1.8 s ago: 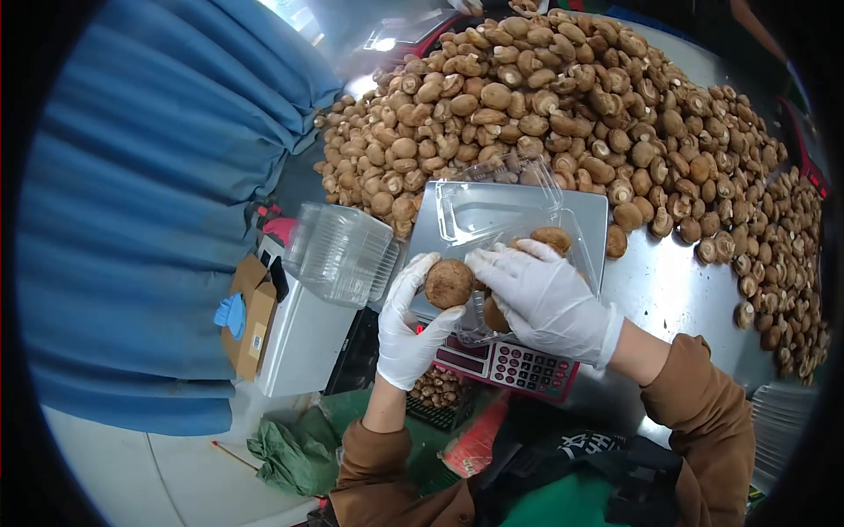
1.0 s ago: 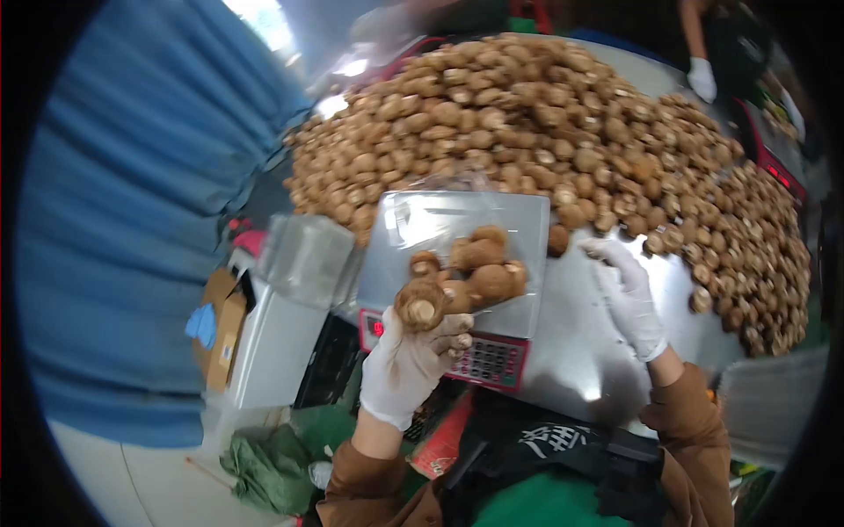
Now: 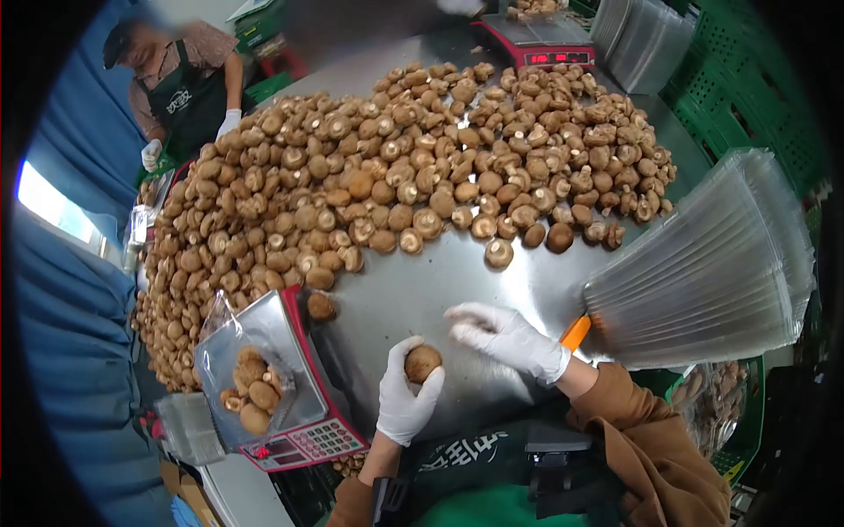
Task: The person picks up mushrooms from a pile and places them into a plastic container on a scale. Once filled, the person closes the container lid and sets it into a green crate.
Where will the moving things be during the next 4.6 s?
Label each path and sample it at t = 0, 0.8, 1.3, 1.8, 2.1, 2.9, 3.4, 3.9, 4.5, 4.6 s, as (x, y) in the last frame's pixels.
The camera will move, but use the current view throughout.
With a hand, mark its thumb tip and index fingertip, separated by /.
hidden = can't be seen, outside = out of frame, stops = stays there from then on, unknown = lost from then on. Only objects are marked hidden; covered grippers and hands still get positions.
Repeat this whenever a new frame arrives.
large brown mushroom: hidden hidden hidden hidden hidden (266, 277) (226, 406) stops
dark brown mushroom: hidden hidden hidden (364, 310) (373, 302) hidden hidden hidden (417, 366) (417, 366)
brown mushroom: hidden hidden hidden (404, 281) (406, 289) (455, 321) hidden hidden (441, 337) (441, 337)
left hand: (441, 372)/(419, 339) (380, 207)/(363, 170) (387, 238)/(381, 216) (409, 315)/(404, 291) (425, 319)/(419, 296) (463, 340)/(441, 311) (447, 342)/(448, 316) (450, 348)/(440, 316) (443, 391)/(398, 342) (438, 393)/(390, 351)
right hand: (458, 331)/(452, 317) (397, 184)/(394, 159) (390, 225)/(388, 211) (360, 213)/(368, 208) (336, 143)/(322, 125) (253, 311)/(239, 273) (224, 422)/(200, 398) (253, 404)/(232, 384) (470, 335)/(464, 314) (480, 342)/(474, 322)

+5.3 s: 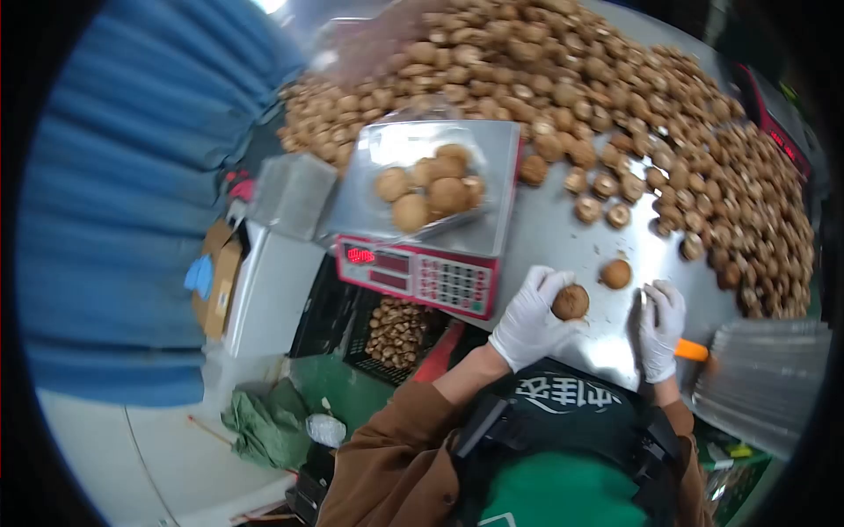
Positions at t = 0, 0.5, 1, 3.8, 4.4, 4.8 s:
clear plastic clamshell container: (429, 174) (429, 174) (413, 171) outside hidden hidden
clear plastic clamshell container: hidden hidden hidden (417, 161) (439, 185) (441, 179)
left hand: (577, 326)/(569, 275) (348, 312)/(320, 292) (316, 147)/(342, 134) (418, 233)/(421, 214) (531, 276)/(549, 248) (601, 329)/(617, 297)
right hand: (649, 300)/(649, 292) (638, 283)/(636, 270) (519, 204)/(509, 179) outside (651, 397)/(659, 368) (631, 358)/(657, 331)

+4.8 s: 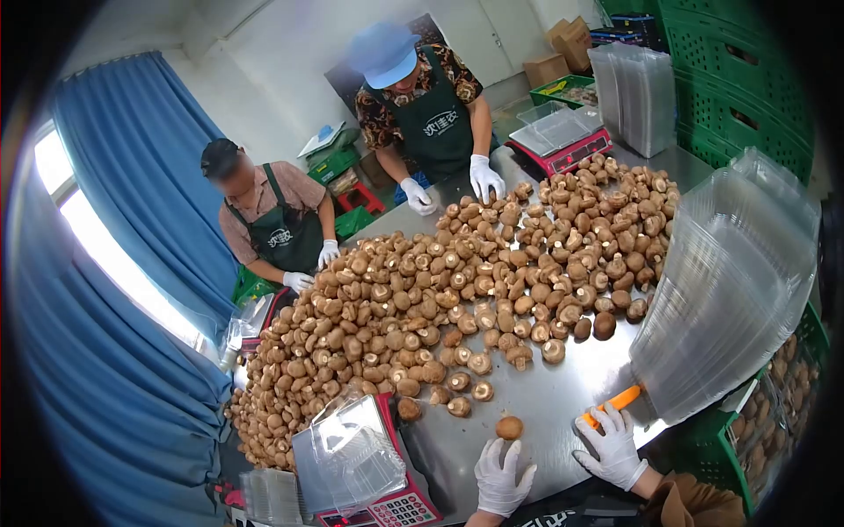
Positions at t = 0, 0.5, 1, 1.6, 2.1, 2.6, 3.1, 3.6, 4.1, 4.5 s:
left hand: (532, 465)/(518, 442) (535, 464)/(515, 444) (531, 460)/(513, 441) (532, 463)/(509, 442) (532, 464)/(508, 443) (531, 462)/(508, 442) (531, 463)/(508, 441) (532, 463)/(509, 441) (531, 461)/(511, 442) (490, 438)/(443, 425)
right hand: (577, 457)/(578, 426) (572, 449)/(577, 420) (573, 448)/(578, 419) (571, 442)/(568, 414) (574, 442)/(571, 415) (578, 443)/(573, 414) (578, 442)/(573, 415) (578, 444)/(572, 414) (566, 448)/(563, 415) (446, 413)/(433, 391)

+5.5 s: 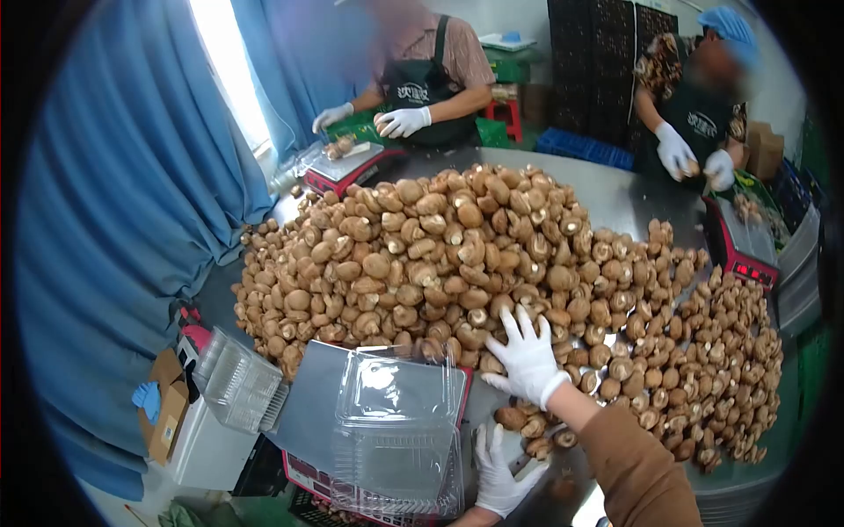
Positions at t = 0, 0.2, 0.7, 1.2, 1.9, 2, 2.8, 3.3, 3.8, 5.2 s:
handful of brown mushrooms: (530, 428) (538, 434) (540, 443) (537, 458) (547, 466) (546, 467) (548, 461) (554, 462) (550, 473) (553, 484)
left hand: (547, 463)/(497, 426) (561, 476)/(525, 434) (553, 470)/(509, 430) (543, 470)/(494, 429) (539, 512)/(515, 464) (537, 510)/(508, 459) (538, 512)/(522, 449) (551, 504)/(559, 440) (545, 511)/(563, 464) outside/(551, 477)
right hand: (488, 372)/(492, 338) (531, 397)/(535, 374) (520, 393)/(514, 352) (511, 418)/(516, 385) (586, 481)/(584, 469) (603, 473)/(603, 460) (614, 470)/(617, 450) (587, 449)/(602, 425) (551, 485)/(574, 451) (552, 507)/(591, 449)

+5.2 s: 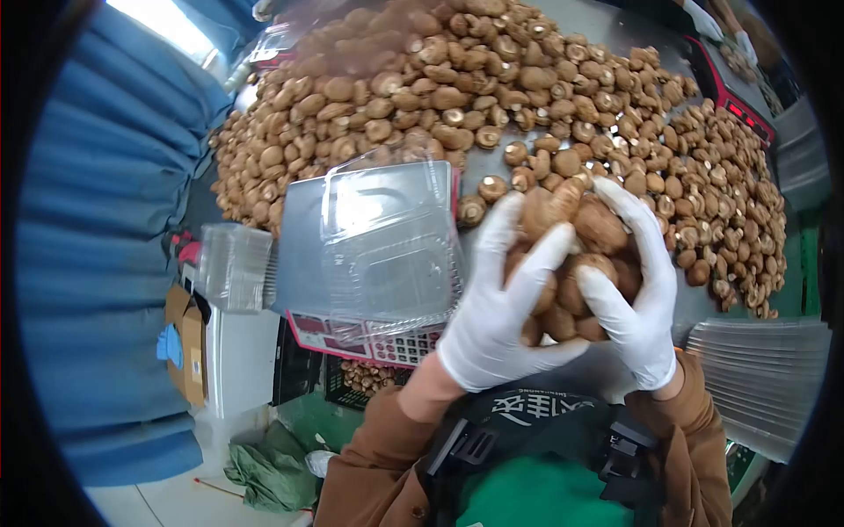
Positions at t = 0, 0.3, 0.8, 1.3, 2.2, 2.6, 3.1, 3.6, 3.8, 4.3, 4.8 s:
clear plastic clamshell container: (392, 250) (392, 250) (392, 250) (392, 250) (392, 250) (392, 250) (392, 250) (392, 250) (376, 239) (389, 256) (373, 242)
handful of brown mushrooms: (570, 263) (384, 264) (389, 275) (389, 275) (406, 264) (381, 264) (391, 263) (391, 263) (391, 263) (389, 256) (373, 242)
brown mushroom: hidden hidden hidden hidden hidden hidden (449, 258) (622, 284) stops
left hand: (576, 333)/(564, 226) (410, 329)/(373, 244) (325, 291)/(312, 273) (217, 292)/(203, 266) (373, 288)/(363, 237) (371, 293)/(344, 255) (285, 289)/(210, 230) (256, 242)/(249, 226) (261, 204)/(299, 185) (328, 313)/(326, 287) (221, 271)/(204, 261)
right hand: (576, 274)/(603, 189) (377, 269)/(384, 211) (400, 237)/(374, 204) (454, 243)/(435, 216) (403, 252)/(387, 207) (381, 259)/(362, 221) (434, 269)/(416, 212) (624, 280)/(625, 259) (584, 269)/(580, 241) (449, 285)/(452, 273) (500, 175)/(493, 178)

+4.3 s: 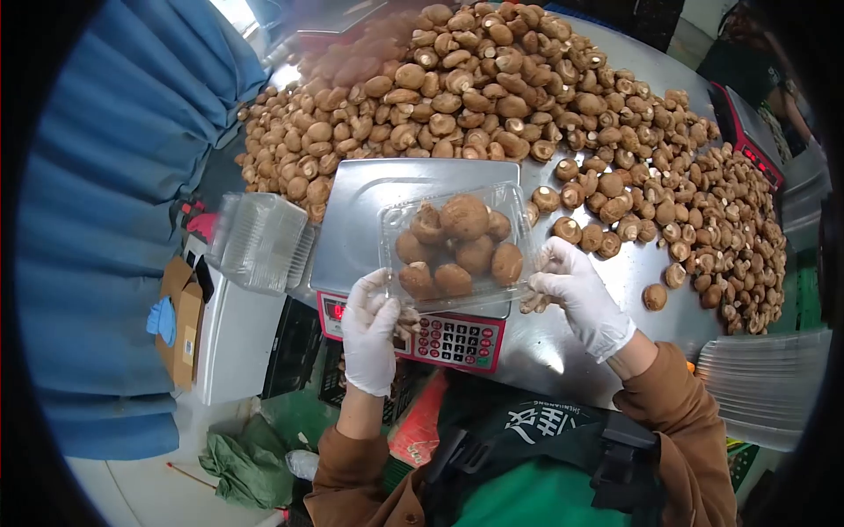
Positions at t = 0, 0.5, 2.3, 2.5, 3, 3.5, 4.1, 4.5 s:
clear plastic clamshell container: (456, 246) (441, 230) outside (688, 525) hidden hidden hidden hidden
clear plastic clamshell container: hidden hidden (376, 212) (399, 227) (410, 228) stops
handful of brown mushrooms: (458, 246) (441, 230) hidden hidden hidden hidden hidden hidden
handful of brown mushrooms: hidden hidden hidden hidden (707, 256) (720, 246) (672, 227) (634, 210)
left hand: (394, 296)/(388, 270) (248, 242)/(229, 228) (405, 299)/(404, 292) (459, 313)/(468, 291) (613, 288)/(615, 248) (726, 255)/(734, 219) (650, 249)/(666, 230) (622, 209)/(612, 172)
right hand: (528, 278)/(530, 267) (582, 182)/(571, 185) outside unknown

